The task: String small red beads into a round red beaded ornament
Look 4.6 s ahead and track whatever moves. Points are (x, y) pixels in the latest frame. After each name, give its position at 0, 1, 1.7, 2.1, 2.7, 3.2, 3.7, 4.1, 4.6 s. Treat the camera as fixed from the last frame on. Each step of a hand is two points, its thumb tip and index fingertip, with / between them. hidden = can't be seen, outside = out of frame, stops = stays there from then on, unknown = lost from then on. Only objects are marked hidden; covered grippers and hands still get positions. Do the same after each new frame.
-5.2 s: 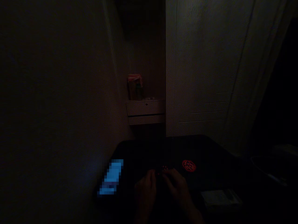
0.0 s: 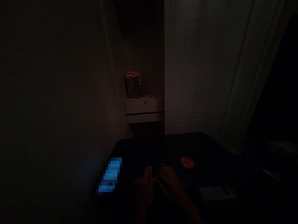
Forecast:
right hand: (157, 180)/(154, 181) (158, 177)/(156, 179) (158, 178)/(156, 178) (158, 177)/(156, 178) (159, 178)/(157, 178) (162, 173)/(160, 175) (161, 175)/(159, 174) (161, 174)/(157, 173) (161, 173)/(160, 176)

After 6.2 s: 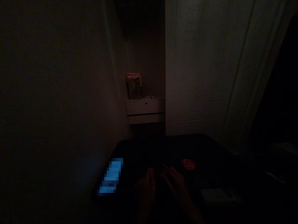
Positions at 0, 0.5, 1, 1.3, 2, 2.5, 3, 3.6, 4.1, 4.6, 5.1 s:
right hand: (163, 174)/(161, 177) (164, 174)/(161, 173) (166, 176)/(161, 174) (166, 176)/(160, 174) (165, 178)/(159, 176) (165, 179)/(158, 175) (164, 178)/(158, 175) (163, 178)/(158, 175) (168, 183)/(164, 178) (170, 180)/(166, 178) (177, 174)/(177, 171)

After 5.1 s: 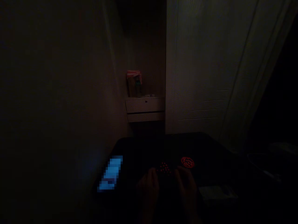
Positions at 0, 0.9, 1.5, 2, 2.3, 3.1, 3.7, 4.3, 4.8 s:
thread strung with red beads: (158, 171) (157, 170) (157, 170) (157, 170) (157, 170) (158, 170) (157, 170) (154, 178) (154, 176)
right hand: (176, 171)/(176, 169) (167, 168)/(165, 165) (170, 159)/(168, 163) (171, 162)/(168, 161) (171, 162)/(168, 164) (171, 164)/(167, 162) (173, 166)/(168, 165) (160, 181)/(154, 175) (158, 181)/(152, 181)

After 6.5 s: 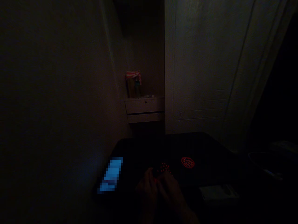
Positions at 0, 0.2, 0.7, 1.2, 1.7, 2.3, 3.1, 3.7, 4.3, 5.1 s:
right hand: (160, 181)/(157, 183) (160, 181)/(158, 183) (164, 176)/(161, 176) (162, 179)/(158, 175) (161, 182)/(154, 178) (160, 181)/(155, 178) (159, 183)/(154, 181) (160, 181)/(156, 182) (162, 179)/(158, 179) (160, 182)/(156, 184)

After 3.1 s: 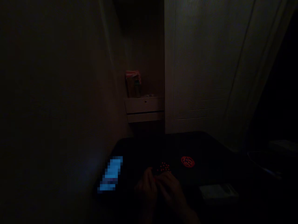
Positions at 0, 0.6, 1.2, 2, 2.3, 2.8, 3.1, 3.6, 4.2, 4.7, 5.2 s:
thread strung with red beads: (155, 177) (155, 177) (156, 178) (155, 178) (155, 178) (156, 176) (155, 172) stops
left hand: (149, 174)/(151, 169) (150, 174)/(151, 169) (150, 174)/(151, 169) (149, 173)/(151, 167) (150, 173)/(151, 168) (151, 173)/(152, 169) (153, 174)/(155, 178) stops
right hand: (159, 182)/(154, 180) (160, 180)/(156, 181) (161, 178)/(158, 178) (160, 182)/(156, 183) (159, 182)/(155, 184) (159, 181)/(155, 182) (159, 180)/(156, 182) (163, 177)/(161, 179) (161, 179)/(159, 180) (161, 179)/(157, 177) (162, 178)/(159, 178)

